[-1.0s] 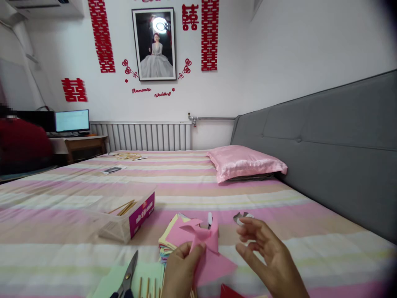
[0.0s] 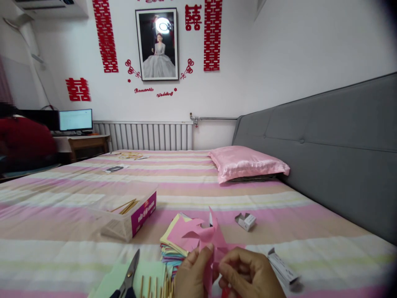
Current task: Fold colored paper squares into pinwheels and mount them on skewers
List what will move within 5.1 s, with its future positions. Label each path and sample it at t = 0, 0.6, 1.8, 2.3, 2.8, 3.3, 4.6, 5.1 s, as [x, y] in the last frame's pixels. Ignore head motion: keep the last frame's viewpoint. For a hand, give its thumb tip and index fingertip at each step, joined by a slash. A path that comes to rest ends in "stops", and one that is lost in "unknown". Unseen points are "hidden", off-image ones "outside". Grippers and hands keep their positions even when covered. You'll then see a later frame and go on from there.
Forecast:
pink paper pinwheel: [213, 247] [217, 244] [223, 244] [221, 244] [197, 230] [201, 234] [203, 236] [222, 247]
left hand: [215, 242]/[211, 262] [217, 245]/[219, 255] [227, 251]/[227, 259] [226, 250]/[226, 255] [196, 233]/[197, 241] [200, 234]/[202, 245] [204, 236]/[205, 248] [222, 249]/[223, 259]
right hand: [214, 265]/[219, 275] [219, 253]/[229, 267] [224, 248]/[238, 269] [224, 247]/[236, 266] [235, 297]/[232, 287] outside outside [237, 275]/[234, 274]

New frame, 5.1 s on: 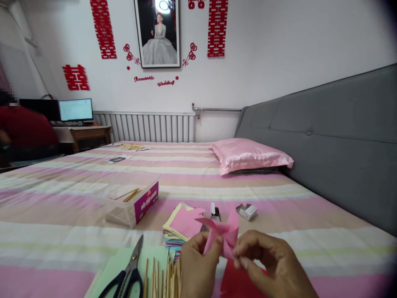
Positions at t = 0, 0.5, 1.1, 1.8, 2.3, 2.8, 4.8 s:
pink paper pinwheel: [223, 234] [228, 239] [227, 239] [226, 240] [227, 238] [226, 237] [230, 241]
left hand: [224, 236]/[224, 246] [228, 237]/[231, 253] [231, 237]/[232, 251] [229, 238]/[230, 254] [229, 238]/[227, 251] [226, 237]/[226, 251] [234, 241]/[234, 239]
right hand: [238, 260]/[236, 260] [235, 243]/[238, 242] [235, 244]/[237, 242] [235, 243]/[242, 237] [234, 243]/[234, 237] [231, 243]/[230, 249] [230, 248]/[227, 234]

